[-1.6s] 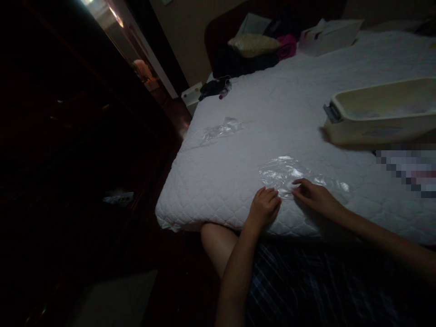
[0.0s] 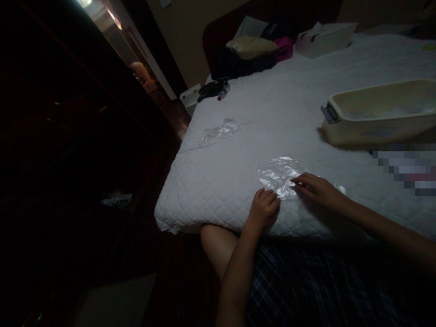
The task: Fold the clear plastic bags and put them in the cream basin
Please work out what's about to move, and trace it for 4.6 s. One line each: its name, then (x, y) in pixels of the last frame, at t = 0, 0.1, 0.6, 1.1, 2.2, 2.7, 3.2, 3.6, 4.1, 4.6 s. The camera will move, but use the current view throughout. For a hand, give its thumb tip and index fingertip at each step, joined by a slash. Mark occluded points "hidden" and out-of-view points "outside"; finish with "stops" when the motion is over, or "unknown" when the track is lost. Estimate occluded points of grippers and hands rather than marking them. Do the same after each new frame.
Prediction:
left hand: (279, 204)/(280, 201) (278, 204)/(281, 199) (290, 210)/(291, 203) (290, 210)/(291, 203) (289, 210)/(292, 203) (291, 209)/(292, 204) (291, 209)/(292, 204) (290, 212)/(290, 204) (290, 211)/(291, 204) (300, 214)/(302, 203)
right hand: (295, 186)/(289, 185) (305, 189)/(299, 187) (317, 206)/(301, 202) (313, 207)/(302, 203) (302, 195)/(305, 196) (300, 193)/(296, 191) (290, 186)/(289, 187) (289, 185)/(288, 187) (312, 182)/(305, 180) (337, 200)/(320, 197)

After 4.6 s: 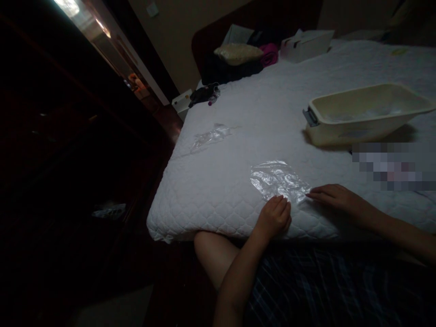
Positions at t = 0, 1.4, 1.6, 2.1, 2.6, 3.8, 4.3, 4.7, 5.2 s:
left hand: (289, 215)/(290, 204) (289, 214)/(294, 207) (290, 214)/(292, 206) (287, 214)/(292, 205) (286, 215)/(293, 208) (300, 217)/(300, 204) stops
right hand: (322, 200)/(307, 197) (296, 191)/(295, 189) (292, 193)/(286, 192) (287, 189)/(283, 190) (303, 183)/(296, 183) (315, 191)/(306, 190) (300, 186)/(296, 182) (305, 186)/(298, 183) (300, 192)/(290, 191)

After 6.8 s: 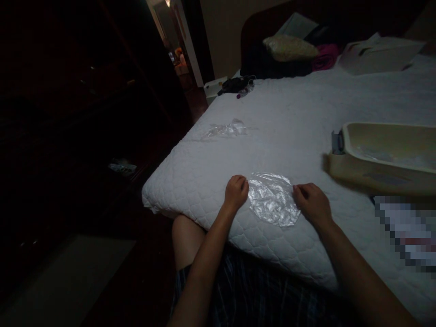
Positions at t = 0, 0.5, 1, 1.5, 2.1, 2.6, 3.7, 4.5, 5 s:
clear plastic bag: (273, 199) (274, 199) (276, 204) (275, 205) (274, 206) (273, 205) (272, 205) (272, 211) (271, 212)
left hand: (246, 181)/(249, 180) (249, 182)/(249, 181) (249, 184)/(250, 182) (246, 185)/(251, 185) (248, 190)/(252, 188) (243, 180)/(244, 182) (253, 195)/(251, 195) (253, 200)/(250, 199) (252, 200)/(250, 199)
right hand: (294, 187)/(293, 190) (291, 190)/(291, 188) (292, 192)/(293, 190) (295, 195)/(292, 195) (297, 199)/(289, 197) (303, 195)/(298, 191) (290, 204)/(292, 204) (292, 208)/(292, 205) (290, 231)/(287, 226)

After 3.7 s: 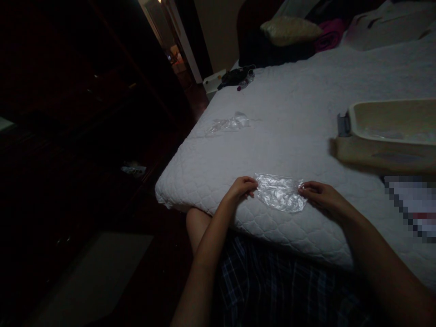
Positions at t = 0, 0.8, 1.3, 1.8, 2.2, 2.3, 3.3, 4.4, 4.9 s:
clear plastic bag: (280, 193) (280, 198) (279, 198) (278, 198) stops
left hand: (261, 184)/(258, 184) (261, 189)/(258, 188) (260, 189)/(258, 189) (256, 191)/(258, 189) (255, 191)/(258, 190) (254, 192)/(258, 190) (254, 194)/(258, 191) (271, 215)/(270, 197) (270, 214)/(268, 195)
right hand: (297, 190)/(299, 190) (299, 193)/(300, 191) (298, 214)/(296, 211) (294, 213)/(284, 203) (293, 211)/(284, 199) (293, 211)/(283, 200) (291, 215)/(281, 209) (290, 215)/(282, 207) (293, 210)/(286, 201)

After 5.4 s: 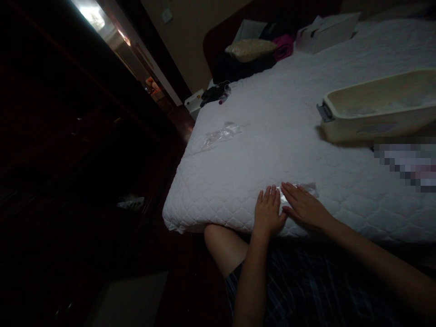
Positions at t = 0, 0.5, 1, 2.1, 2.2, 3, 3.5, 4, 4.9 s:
clear plastic bag: (286, 193) (285, 194) (292, 192) (293, 191) (294, 191) (297, 188) (294, 190) (287, 194) (290, 192)
right hand: (281, 207)/(278, 188) (288, 209)/(282, 189) (312, 198)/(307, 179) (320, 189)/(322, 173) (314, 192)/(315, 173) (282, 212)/(276, 191) (287, 212)/(278, 193) (293, 207)/(284, 189) (303, 192)/(302, 173)

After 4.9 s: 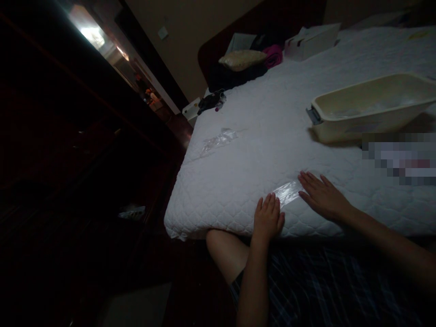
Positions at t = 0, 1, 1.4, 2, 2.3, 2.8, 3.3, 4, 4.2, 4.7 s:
clear plastic bag: (287, 193) (281, 186) (286, 198) (289, 201) (289, 200) (288, 200) (286, 198) (282, 189) stops
left hand: (283, 214)/(279, 199) (281, 212)/(273, 197) (266, 209)/(269, 200) (281, 204)/(283, 198) (279, 203)/(281, 198) (277, 202)/(280, 196) (278, 202)/(280, 197) (278, 199)/(279, 197) (278, 197)/(279, 197) (279, 194)/(280, 199)
right hand: (300, 193)/(297, 174) (290, 200)/(282, 195) (299, 198)/(291, 200) (301, 197)/(293, 199) (300, 195)/(291, 194) (296, 198)/(286, 195) (296, 200)/(288, 197) (292, 196)/(288, 195) (292, 194)/(289, 197) (290, 190)/(290, 192)

